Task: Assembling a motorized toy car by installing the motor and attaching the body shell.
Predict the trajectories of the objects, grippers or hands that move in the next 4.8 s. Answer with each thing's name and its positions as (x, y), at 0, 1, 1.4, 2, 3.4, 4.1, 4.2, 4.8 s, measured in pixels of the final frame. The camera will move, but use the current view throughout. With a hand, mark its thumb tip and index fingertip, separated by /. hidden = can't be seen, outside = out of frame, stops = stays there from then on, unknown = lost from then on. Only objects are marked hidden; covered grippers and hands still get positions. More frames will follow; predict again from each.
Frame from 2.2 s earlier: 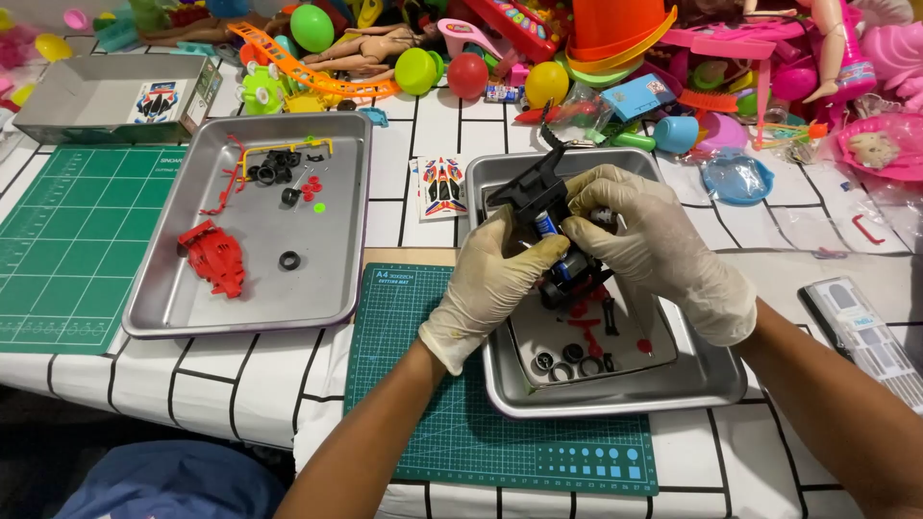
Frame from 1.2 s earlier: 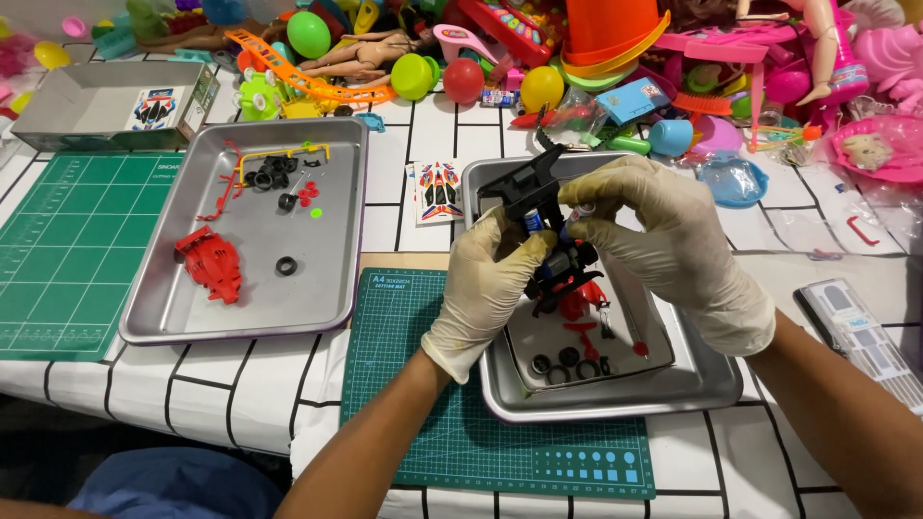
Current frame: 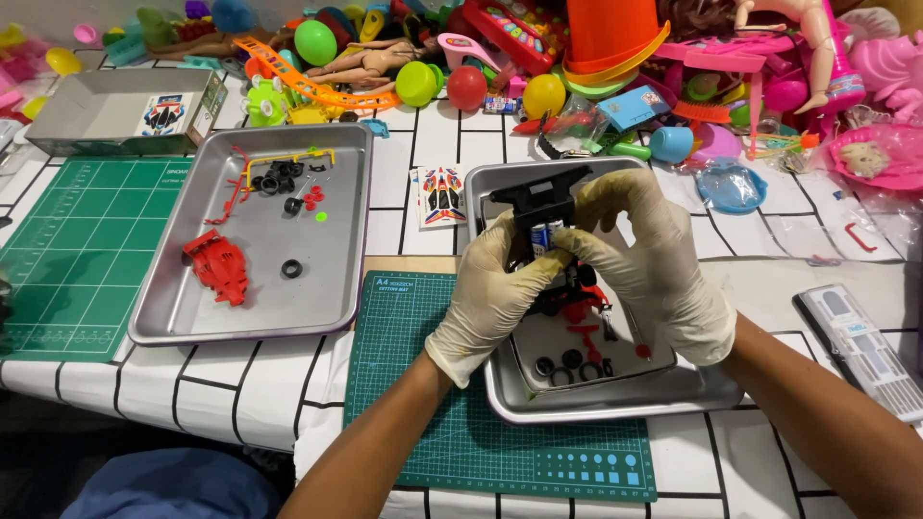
black toy car chassis: (548, 235) (565, 249) (564, 248) (537, 233) (495, 217) (488, 215) (487, 214) (500, 221)
blue and white AA battery: (557, 236) hidden hidden (547, 234) (500, 209) (496, 211) (496, 209) (507, 215)
left hand: (572, 251)/(557, 217) (587, 260)/(574, 237) (595, 264)/(577, 240) (558, 246)/(545, 237) (510, 219)/(501, 199) (507, 220)/(494, 199) (507, 219)/(497, 200) (521, 225)/(511, 211)
right hand: (554, 229)/(586, 198) (553, 249)/(567, 178) (556, 247)/(567, 178) (649, 187)/(635, 165) (660, 307)/(635, 284) (645, 307)/(623, 270) stops

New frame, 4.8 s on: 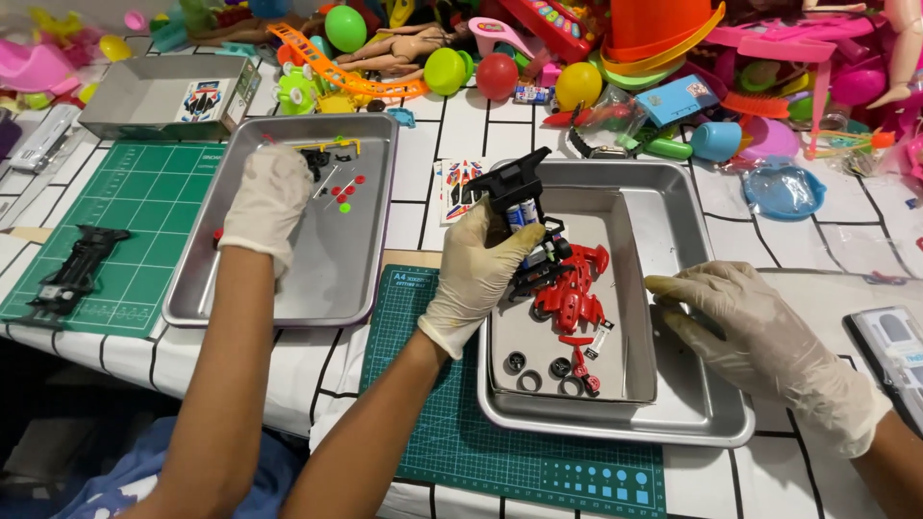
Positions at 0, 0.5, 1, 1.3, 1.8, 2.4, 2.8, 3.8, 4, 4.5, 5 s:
black toy car chassis: (522, 221) (529, 225) (538, 231) (539, 231) (540, 233) (534, 228) (533, 222) (558, 244) (560, 240) (558, 240) (563, 253)
blue and white AA battery: (529, 215) (538, 222) (547, 231) (547, 230) (550, 232) (541, 222) (540, 220) hidden hidden hidden hidden
left hand: (543, 226)/(534, 211) (548, 233)/(542, 215) (556, 241)/(547, 224) (557, 243)/(550, 225) (561, 245)/(552, 222) (553, 237)/(542, 219) (552, 233)/(544, 214) (572, 269)/(573, 228) (572, 266)/(575, 233) (571, 264)/(553, 273) (579, 274)/(579, 253)
right hand: (669, 320)/(650, 280) (668, 322)/(648, 286) (666, 323)/(651, 296) (666, 325)/(649, 301) (668, 325)/(651, 302) (673, 322)/(642, 286) (670, 335)/(645, 278) (667, 327)/(642, 303) (668, 327)/(644, 302) (669, 329)/(645, 303) (671, 326)/(637, 294)

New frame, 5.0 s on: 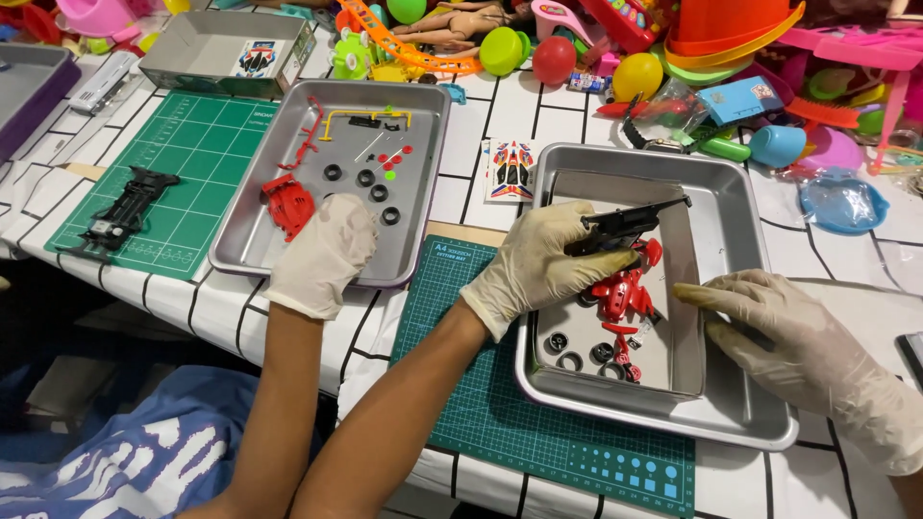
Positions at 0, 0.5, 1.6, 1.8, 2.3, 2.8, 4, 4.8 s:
black toy car chassis: (617, 235) (611, 222) (448, 126) (483, 139) (580, 233) (571, 217) (534, 212) (548, 230)
open cardboard box of car parts: (617, 284) (617, 284) (835, 185) (794, 190) (641, 287) (638, 289) (641, 245) (648, 253)
red toy car body shell: (626, 283) (626, 283) (844, 167) (802, 192) (661, 289) (654, 288) (641, 261) (641, 252)
blue and white AA battery: hidden hidden (455, 108) (487, 128) (589, 225) (579, 212) (541, 205) (559, 229)
left hand: (632, 257)/(633, 236) (628, 247)/(618, 243) (456, 106)/(454, 99) (491, 124)/(489, 117) (620, 243)/(600, 237) (587, 218)/(584, 212) (538, 200)/(559, 199) (565, 228)/(578, 220)
right hand: (713, 326)/(682, 288) (711, 325)/(688, 283) (921, 247)/outside (866, 276)/(890, 253) (740, 341)/(731, 302) (762, 342)/(744, 306) (689, 387)/(684, 323) (664, 300)/(625, 236)

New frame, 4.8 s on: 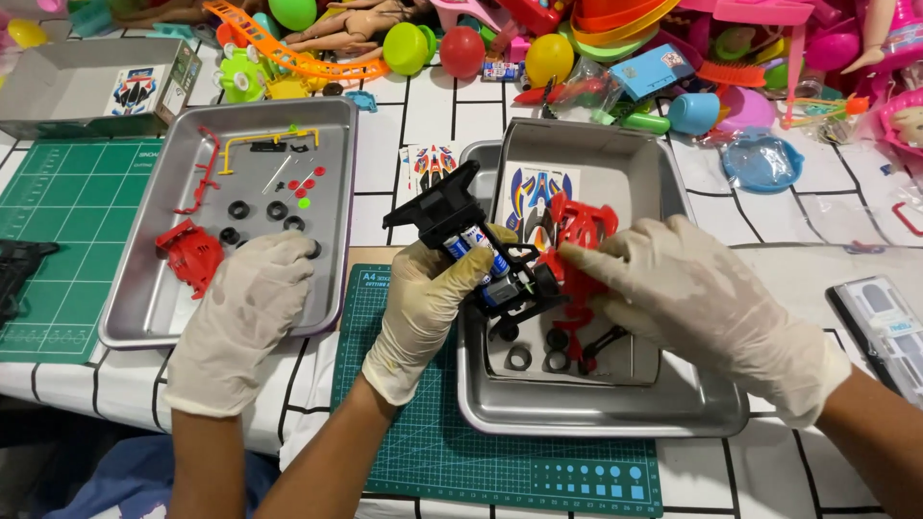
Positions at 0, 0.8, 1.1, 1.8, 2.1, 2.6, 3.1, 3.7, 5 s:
black toy car chassis: (473, 252) (474, 262) (472, 260) (480, 254) (474, 256) (480, 257) (419, 235) (446, 243) (565, 258)
open cardboard box of car parts: (577, 252) (577, 252) (577, 252) (577, 252) (577, 252) (600, 244) (724, 126) (580, 257) (577, 259)
red toy car body shell: (578, 252) (613, 206) (610, 207) (608, 218) (606, 221) (627, 227) (744, 135) (613, 296) (612, 300)
blue and white AA battery: (485, 249) (484, 261) (482, 260) (489, 254) (485, 255) (490, 250) (424, 227) (455, 243) hidden
left hand: (489, 249)/(504, 235) (485, 264)/(499, 244) (487, 265)/(498, 244) (493, 256)/(507, 238) (490, 254)/(505, 237) (487, 244)/(513, 232) (414, 226)/(441, 209) (455, 237)/(479, 230) (588, 246)/(544, 242)
right hand: (610, 296)/(560, 238) (650, 268)/(598, 222) (646, 263)/(601, 225) (627, 280)/(613, 238) (647, 245)/(657, 188) (675, 252)/(688, 164) (823, 143)/(859, 61) (655, 243)/(692, 158) (692, 261)/(676, 239)

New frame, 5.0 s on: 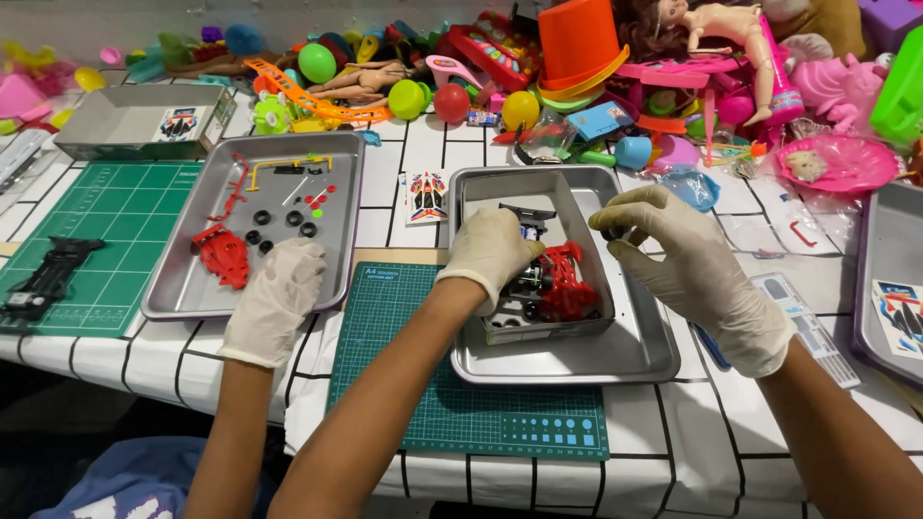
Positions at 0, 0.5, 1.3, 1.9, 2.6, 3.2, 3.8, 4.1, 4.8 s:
small black rubber tire: (613, 231) (549, 236) (324, 322) (500, 391) (372, 177) (127, 219) hidden hidden hidden
left hand: (543, 248)/(509, 247) (524, 237)/(523, 232) (305, 400)/(321, 392) (342, 438)/(345, 414) (328, 411)/(334, 392) (119, 297)/(98, 291) (231, 306)/(230, 293) (316, 461)/(305, 416) (512, 254)/(484, 246)
right hand: (610, 242)/(595, 223) (542, 249)/(538, 203) (329, 338)/(299, 311) (506, 410)/(475, 364) (381, 194)/(357, 169) (135, 231)/(115, 217) (175, 215)/(148, 196) (347, 211)/(339, 206) (528, 318)/(531, 262)

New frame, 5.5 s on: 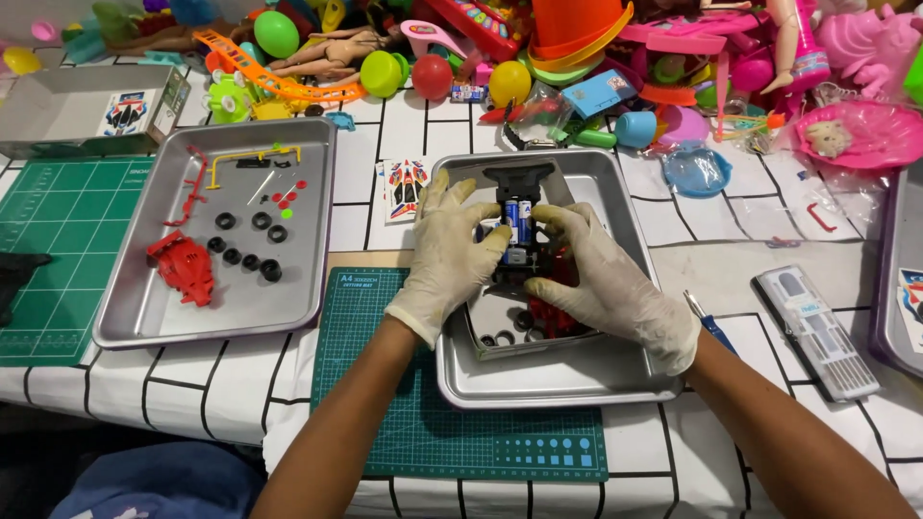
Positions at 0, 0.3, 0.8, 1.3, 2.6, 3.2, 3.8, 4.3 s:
black toy car chassis: (518, 226) (531, 228) (531, 217) (470, 191) (433, 174) (441, 180) (448, 184) (454, 188)
open cardboard box of car parts: (531, 267) (531, 267) (531, 267) (518, 257) (529, 218) (536, 191) (532, 193) (532, 202)
red toy car body shell: (555, 296) (555, 296) (555, 296) (550, 286) (540, 199) (550, 242) (549, 244) (549, 250)
blue and white AA battery: (525, 222) (540, 227) (542, 217) (475, 182) (442, 172) (449, 178) (457, 182) (463, 186)
left hand: (507, 231)/(502, 212) (532, 235)/(521, 204) (530, 229)/(518, 200) (476, 183)/(459, 162) (441, 179)/(425, 157) (445, 183)/(429, 160) (449, 188)/(434, 161) (456, 190)/(441, 162)
right hand: (528, 290)/(533, 214) (528, 253)/(544, 216) (545, 237)/(551, 201) (554, 333)/(542, 227) (601, 227)/(603, 159) (601, 206)/(599, 146) (596, 207)/(595, 152) (592, 209)/(584, 166)

